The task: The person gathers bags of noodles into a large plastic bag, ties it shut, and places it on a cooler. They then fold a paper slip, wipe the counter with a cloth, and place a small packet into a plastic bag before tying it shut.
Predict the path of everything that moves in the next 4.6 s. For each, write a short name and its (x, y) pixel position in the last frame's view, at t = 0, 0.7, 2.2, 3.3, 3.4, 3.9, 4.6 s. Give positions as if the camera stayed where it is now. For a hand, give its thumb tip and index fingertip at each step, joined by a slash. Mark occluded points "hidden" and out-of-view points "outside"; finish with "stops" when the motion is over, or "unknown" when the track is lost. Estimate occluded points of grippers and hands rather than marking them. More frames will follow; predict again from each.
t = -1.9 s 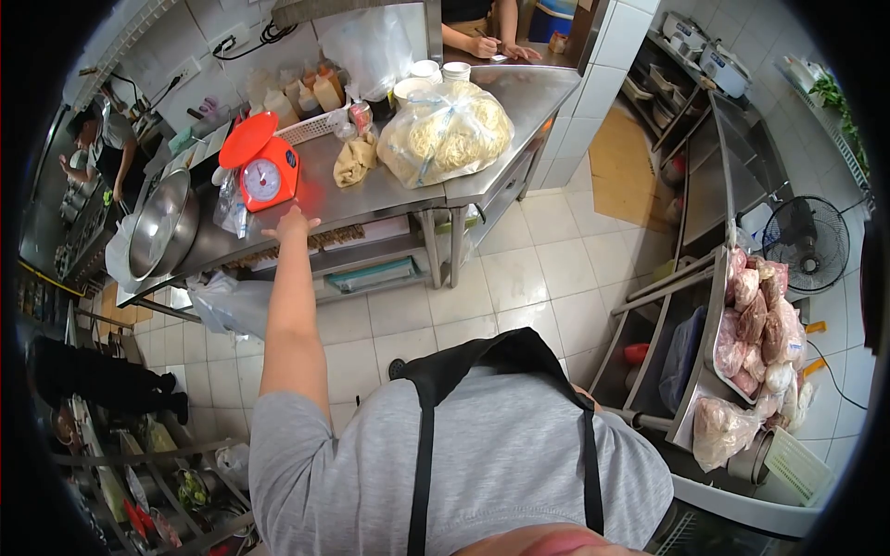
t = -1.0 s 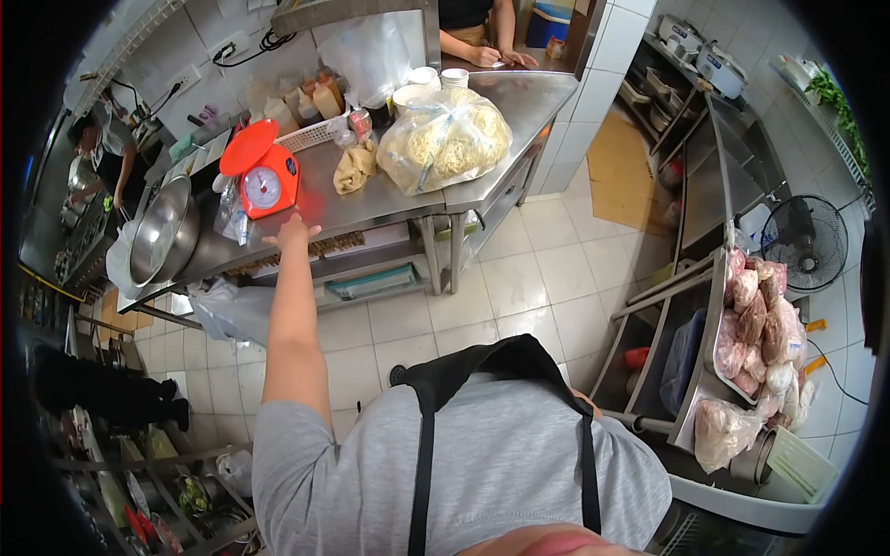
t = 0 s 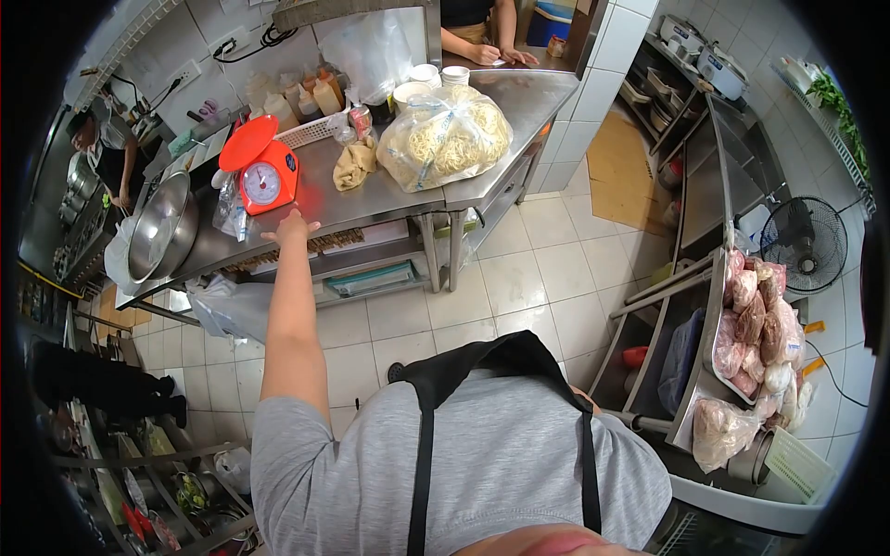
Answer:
right hand: (517, 366)/(517, 367) (517, 365)/(518, 366) (517, 365)/(518, 366) (518, 364)/(518, 365) (518, 364)/(518, 364) (518, 362)/(519, 363) (526, 326)/(525, 327)

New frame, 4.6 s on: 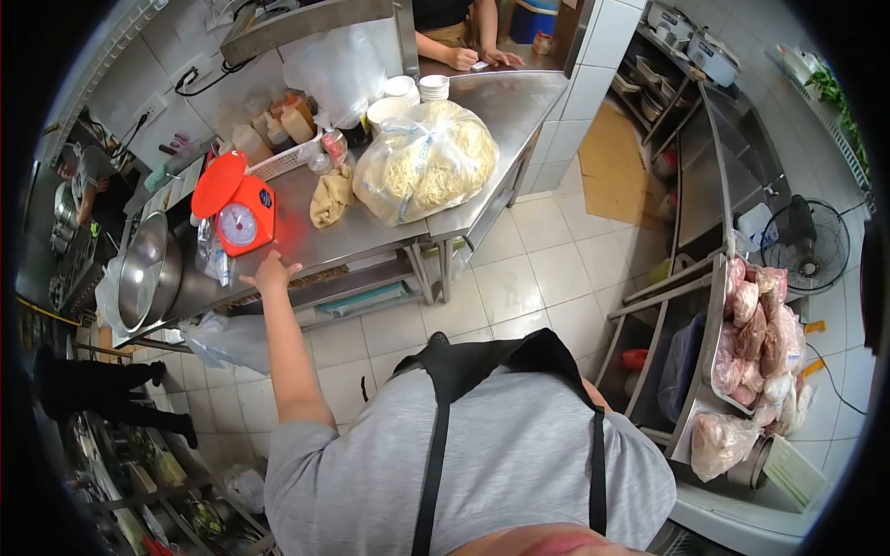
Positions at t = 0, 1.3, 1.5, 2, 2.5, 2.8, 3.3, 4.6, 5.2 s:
small white paper slip: (480, 65) (480, 65) (480, 65) (480, 65) (504, 80) (529, 78) (509, 92) (490, 89) (492, 155)
dark pen: hidden (463, 47) (463, 47) (463, 47) (463, 47) (463, 47) hidden (485, 91) (496, 154)
left hand: (300, 265)/(278, 255) (345, 206)/(341, 205) (355, 172)/(353, 170) (347, 156)/(349, 155) (358, 160)/(360, 160) (350, 178)/(353, 176) (300, 276)/(302, 274) (338, 259)/(337, 259) (490, 162)/(495, 162)
right hand: (522, 341)/(522, 342) (522, 158)/(514, 158) (513, 137)/(506, 137) (510, 70)/(513, 78) (513, 77)/(517, 74) (520, 70)/(517, 73) (488, 85)/(492, 88) (488, 97)/(495, 96) (509, 167)/(503, 166)

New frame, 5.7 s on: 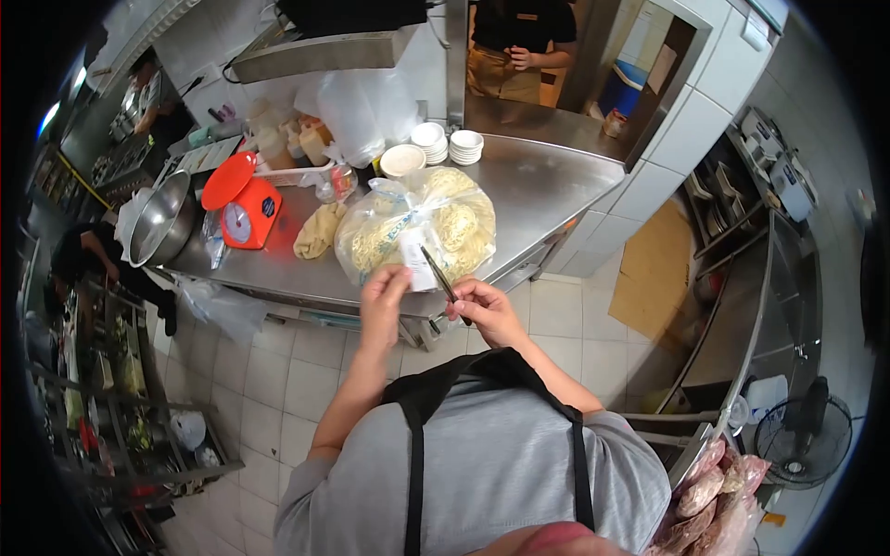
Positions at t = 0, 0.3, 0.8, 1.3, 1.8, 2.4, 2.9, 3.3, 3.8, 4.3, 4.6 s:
small white paper slip: (417, 264) (310, 270) (250, 410) (258, 331) (240, 335) (217, 355) (230, 279) (231, 295) (267, 253) (240, 263) (222, 271)
dark pen: (445, 284) (395, 314) (280, 249) (273, 229) stops
small clear plastic bag: hidden hidden hidden hidden hidden (324, 109) (250, 238) (288, 221) (292, 251) (216, 272) (218, 274)
left hand: (402, 270)/(408, 271) (304, 283)/(307, 280) (245, 404)/(255, 402) (249, 337)/(254, 336) (233, 344)/(236, 342) (213, 366)/(218, 362) (224, 283)/(230, 259) (224, 289)/(227, 285) (252, 256)/(256, 257) (208, 256)/(204, 234) (208, 232)/(211, 220)
right hand: (455, 301)/(452, 294) (398, 316)/(399, 311) (275, 267)/(279, 261) (276, 241)/(273, 241) (310, 76)/(320, 56) (358, 76)/(355, 76) (290, 170)/(291, 175) (339, 178)/(340, 183) (280, 210)/(280, 186) (208, 194)/(195, 189) (241, 242)/(231, 239)

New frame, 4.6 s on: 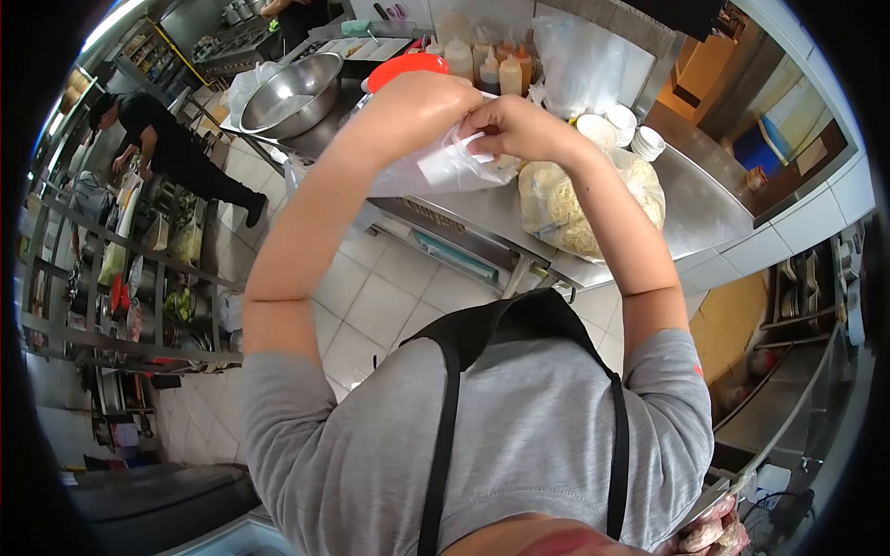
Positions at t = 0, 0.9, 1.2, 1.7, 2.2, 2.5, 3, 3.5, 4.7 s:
small white paper slip: (448, 163) hidden hidden (493, 177) (452, 191) (445, 194) stops
small clear plastic bag: (438, 164) (590, 108) (586, 126) (519, 190) (476, 188) (475, 189) (467, 191) (470, 190) (482, 194)
left hand: (455, 113)/(464, 103) (584, 207)/(583, 195) (587, 213)/(593, 206) (484, 140)/(473, 118) (438, 161)/(437, 164) (428, 178)/(426, 177) (428, 178)/(427, 177) (426, 181)/(424, 177) (433, 195)/(435, 179)
right hand: (478, 142)/(464, 133) (597, 146)/(604, 129) (587, 147)/(589, 131) (495, 165)/(491, 141) (452, 186)/(451, 179) (449, 184)/(451, 176) (439, 180)/(445, 173) (446, 181)/(455, 170) (517, 237)/(526, 242)

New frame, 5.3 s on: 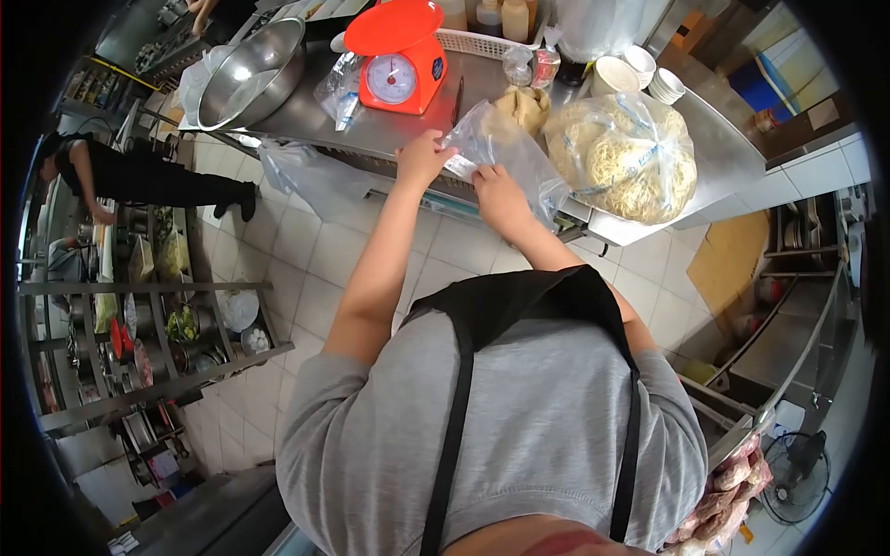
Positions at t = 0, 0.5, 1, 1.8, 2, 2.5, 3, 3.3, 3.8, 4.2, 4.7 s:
small white paper slip: (460, 167) (462, 168) (455, 165) (390, 161) (380, 152) (389, 145) (399, 138) stops
small clear plastic bag: (506, 156) (512, 155) (502, 148) (443, 147) (429, 142) (424, 128) (436, 171) (436, 170) (438, 169) (442, 153) (440, 152)
left hand: (454, 150)/(440, 131) (462, 148)/(443, 141) (447, 152)/(431, 156) (378, 150)/(377, 155) (371, 146)/(373, 151) (370, 115)/(371, 109) (375, 162)/(391, 148) (388, 161)/(402, 146) (386, 160)/(397, 145) (381, 156)/(387, 148) (382, 151)/(385, 147)
right hand: (483, 189)/(479, 179) (488, 188)/(480, 176) (493, 192)/(483, 177) (532, 97)/(534, 91) (482, 134)/(485, 108) (494, 131)/(486, 125) (489, 166)/(477, 150) (470, 167)/(487, 149) (503, 198)/(486, 171) (492, 169)/(496, 165) (491, 160)/(495, 165)

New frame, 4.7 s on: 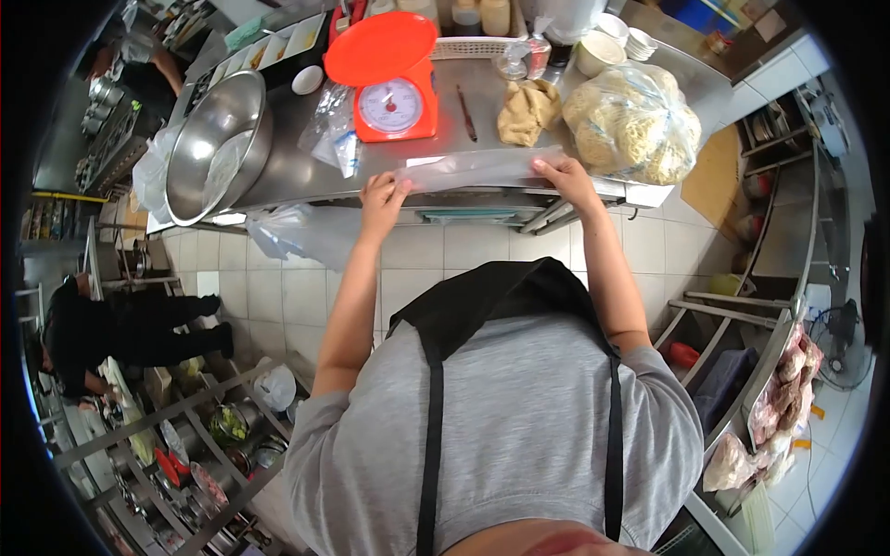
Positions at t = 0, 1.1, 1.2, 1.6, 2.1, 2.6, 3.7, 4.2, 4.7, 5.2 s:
small clear plastic bag: (476, 170) (457, 96) (456, 98) (478, 178) (474, 171) (468, 172) (464, 169) (463, 166) (452, 174) (461, 174)
left hand: (413, 186)/(411, 180) (423, 146)/(423, 136) (418, 142)/(418, 135) (422, 184)/(425, 172) (415, 203)/(414, 196) (407, 203)/(410, 199) (411, 176)/(408, 177) (415, 175)/(408, 175) (428, 193)/(422, 182) (414, 192)/(406, 190)
right hand: (531, 165)/(531, 168) (530, 98)/(529, 97) (533, 102)/(534, 97) (533, 177)/(528, 157) (529, 174)/(529, 171) (528, 161)/(531, 168) (483, 160)/(484, 161) (482, 165)/(485, 162) (453, 187)/(448, 164) (481, 175)/(486, 171)

